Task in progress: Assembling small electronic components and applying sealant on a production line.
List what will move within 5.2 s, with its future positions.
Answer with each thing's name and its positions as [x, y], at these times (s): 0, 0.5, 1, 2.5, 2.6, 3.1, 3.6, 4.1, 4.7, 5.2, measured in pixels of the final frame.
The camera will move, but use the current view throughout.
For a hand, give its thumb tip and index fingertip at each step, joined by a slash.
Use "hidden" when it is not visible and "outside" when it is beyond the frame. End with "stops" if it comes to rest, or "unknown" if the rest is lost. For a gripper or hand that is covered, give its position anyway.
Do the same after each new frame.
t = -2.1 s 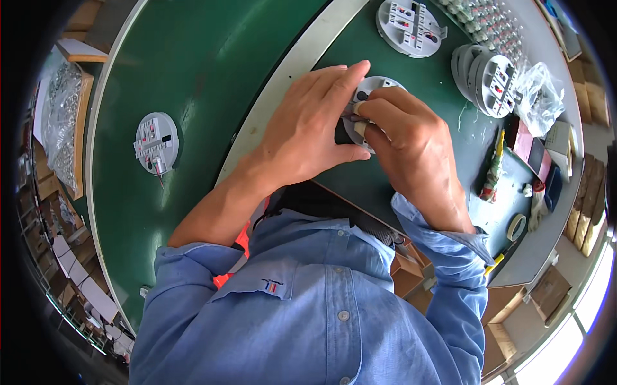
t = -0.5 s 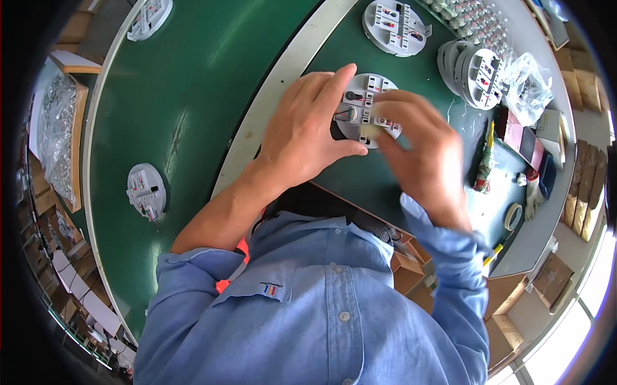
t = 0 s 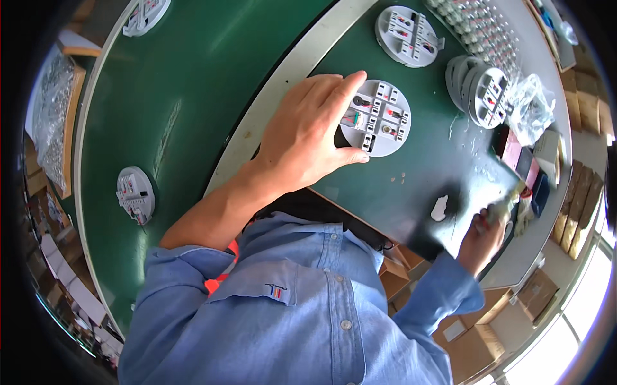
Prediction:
round gray plastic housing: [376, 117] [376, 117] [376, 117] [376, 117] [376, 117] [376, 117] [417, 128] [408, 126] [405, 122] [402, 118]
sealant tube with red collar: [503, 205] [424, 129] [399, 129] [477, 177] stops
left hand: [350, 147]/[365, 75] [346, 146]/[357, 76] [348, 148]/[355, 74] [347, 148]/[364, 83] [347, 148]/[364, 82] [349, 144]/[367, 75] [385, 144]/[377, 68] [391, 103]/[393, 80] [395, 97]/[391, 77] [394, 95]/[393, 73]
right hand: [489, 201]/[489, 189] [361, 143]/[391, 105] [360, 143]/[378, 110] [394, 140]/[386, 126] [392, 139]/[385, 125] [393, 141]/[388, 127] [410, 151]/[413, 121] [451, 116]/[419, 106] [457, 112]/[421, 106] [449, 110]/[421, 101]

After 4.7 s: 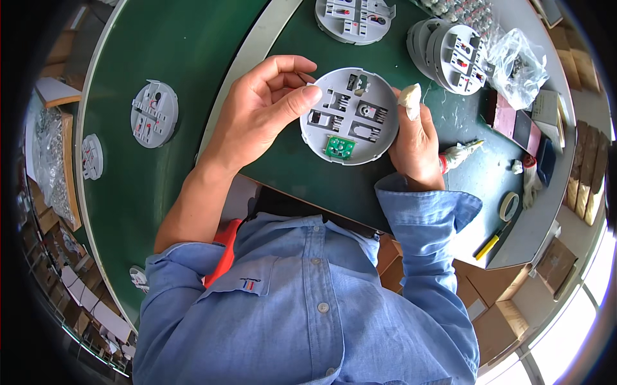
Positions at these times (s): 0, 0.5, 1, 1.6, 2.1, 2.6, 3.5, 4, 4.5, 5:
round gray plastic housing: [349, 116] [352, 111] [128, 101] stops
round gray plastic housing: [92, 156] [92, 156] [92, 156] [102, 204] [138, 191] [262, 27] [332, 8] stops
round gray plastic housing: [154, 114] [154, 114] [154, 114] [154, 114] [128, 213] [281, 33] [332, 120] [336, 132] stops
left hand: [318, 95]/[317, 73] [318, 94]/[320, 68] [167, 122]/[115, 99] [113, 210]/[93, 208] [150, 214]/[111, 176] [256, 72]/outside [363, 166]/[377, 89] [376, 189]/[383, 117] [364, 171]/[368, 99] [355, 211]/[352, 157]
right hand: [405, 93]/[367, 94] [402, 91]/[373, 87] [403, 158]/[372, 137] [375, 169]/[362, 142] [345, 139]/[331, 121] [361, 137]/[345, 122] [532, 125]/[536, 97] [516, 62]/[517, 62] [518, 64]/[514, 62] [478, 178]/[494, 150]

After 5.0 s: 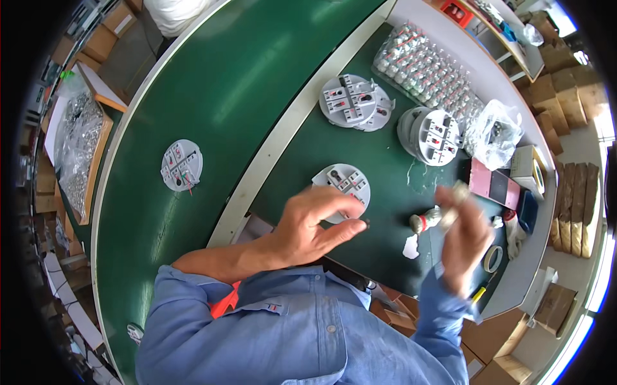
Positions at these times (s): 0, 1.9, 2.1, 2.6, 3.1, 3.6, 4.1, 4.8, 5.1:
round gray plastic housing: [341, 190] [354, 190] [357, 186] [357, 185] [357, 185] [357, 185] [361, 177] [359, 183] [355, 175]
small motor with wires: hidden hidden hidden hidden hidden [401, 31] [407, 183] [384, 190] [344, 183]
small metal component: [453, 199] [357, 199] [360, 194] [364, 189] stops
left hand: [357, 226]/[357, 189] [338, 210]/[343, 167] [341, 209]/[345, 164] [351, 206]/[351, 156] [346, 202]/[340, 149] [346, 204]/[341, 155] [355, 202]/[359, 152] [335, 204]/[348, 151] [334, 201]/[346, 149]
right hand: [439, 207]/[446, 186] [365, 209]/[361, 196] [366, 207]/[362, 195] [439, 139]/[436, 119] [389, 40]/[399, 34] [394, 44]/[405, 30] [410, 192]/[415, 166] [378, 200]/[380, 185] [351, 193]/[344, 180]

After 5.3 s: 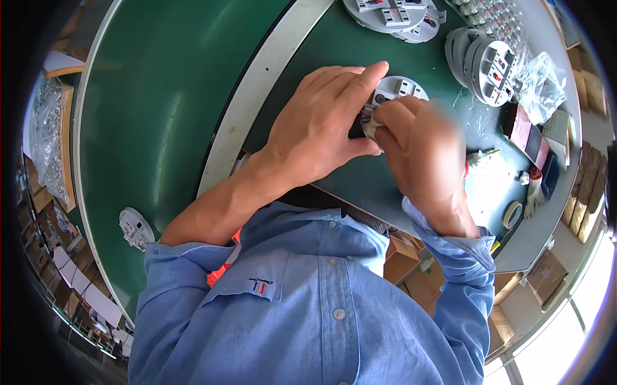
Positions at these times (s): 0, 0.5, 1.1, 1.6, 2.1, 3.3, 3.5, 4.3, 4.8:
round gray plastic housing: [395, 106] [399, 114] [399, 114] [399, 114] [399, 114] [399, 114] [399, 114] [401, 145] [404, 130]
sealant tube with red collar: [478, 160] [478, 160] [516, 209] [422, 126] [453, 151] [490, 153] stops
small metal component: [411, 130] [411, 130] [411, 130] hidden hidden [410, 130] [411, 126] [421, 145] [424, 130]
left hand: [361, 141]/[389, 68] [366, 144]/[393, 75] [369, 144]/[396, 80] [362, 140]/[385, 78] [361, 142]/[378, 90] [363, 142]/[389, 84] [366, 142]/[392, 83] [399, 118]/[401, 75] [396, 105]/[397, 89]
right hand: [385, 134]/[383, 125] [458, 175]/[467, 153] [496, 200]/[515, 182] [379, 146]/[397, 107] [411, 153]/[439, 125] [414, 142]/[412, 124] [413, 142]/[416, 121] [441, 105]/[415, 120] [446, 105]/[416, 103]

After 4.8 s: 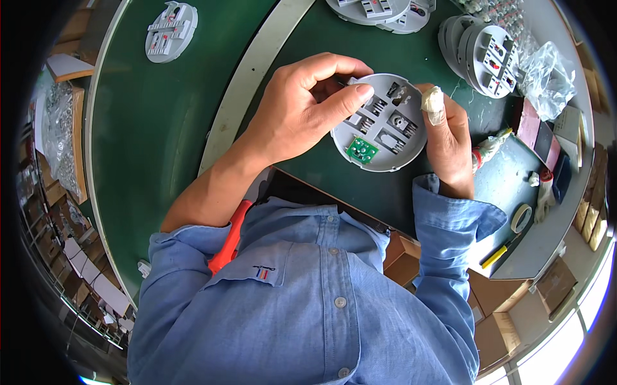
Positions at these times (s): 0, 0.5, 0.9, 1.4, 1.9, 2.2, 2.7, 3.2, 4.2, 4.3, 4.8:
round gray plastic housing: [379, 122] [384, 117] [381, 119] [252, 118] [115, 56] stops
round gray plastic housing: [172, 32] [172, 32] [172, 32] [172, 32] [137, 92] [175, 89] [365, 124] [360, 110] [355, 100] stops
small metal component: hidden hidden hidden hidden hidden hidden hidden [465, 141] [368, 120] stops
left hand: [364, 96]/[367, 80] [367, 90]/[368, 75] [362, 89]/[365, 75] [246, 101]/[254, 75] [126, 69]/[131, 58] [140, 67]/[144, 61] [312, 107]/[321, 99] [345, 149]/[345, 68] [339, 139]/[338, 56] [343, 139]/[343, 52] [335, 138]/[330, 48]
right hand: [422, 93]/[396, 94] [427, 84]/[397, 96] [428, 85]/[398, 100] [442, 133]/[406, 125] [421, 118]/[405, 102] [563, 92]/[558, 78] [532, 69]/[531, 68] [468, 141]/[477, 119] [472, 8]/outside unknown

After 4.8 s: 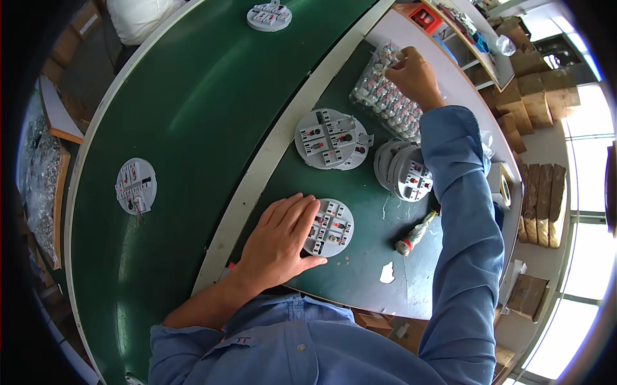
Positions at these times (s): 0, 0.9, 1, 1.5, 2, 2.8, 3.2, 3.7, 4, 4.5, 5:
round gray plastic housing: [326, 227] [329, 245] [329, 246] [318, 238] [321, 250] stops
sealant tube with red collar: [415, 234] [415, 234] [415, 234] [415, 234] [415, 234] [431, 274] [329, 259] [358, 258] [359, 260] [393, 267] [393, 267]
small motor with wires: [395, 62] [366, 232] [337, 240] [313, 235] stops
left hand: [318, 254]/[318, 202] [310, 259]/[321, 214] [312, 260]/[322, 217] [312, 255]/[317, 211] [313, 255]/[319, 213] [315, 256]/[319, 214] [312, 252]/[317, 210] [310, 254]/[312, 219] [313, 255]/[319, 218] [314, 254]/[319, 216] [316, 252]/[326, 212]
right hand: [393, 72]/[400, 58] [363, 253]/[364, 241] [344, 254]/[340, 246] [322, 256]/[314, 250] [340, 257]/[335, 247] [407, 276]/[421, 256] [322, 259]/[319, 238] [340, 254]/[349, 235] [346, 251]/[356, 232] [357, 249]/[353, 239] [354, 244]/[349, 230]

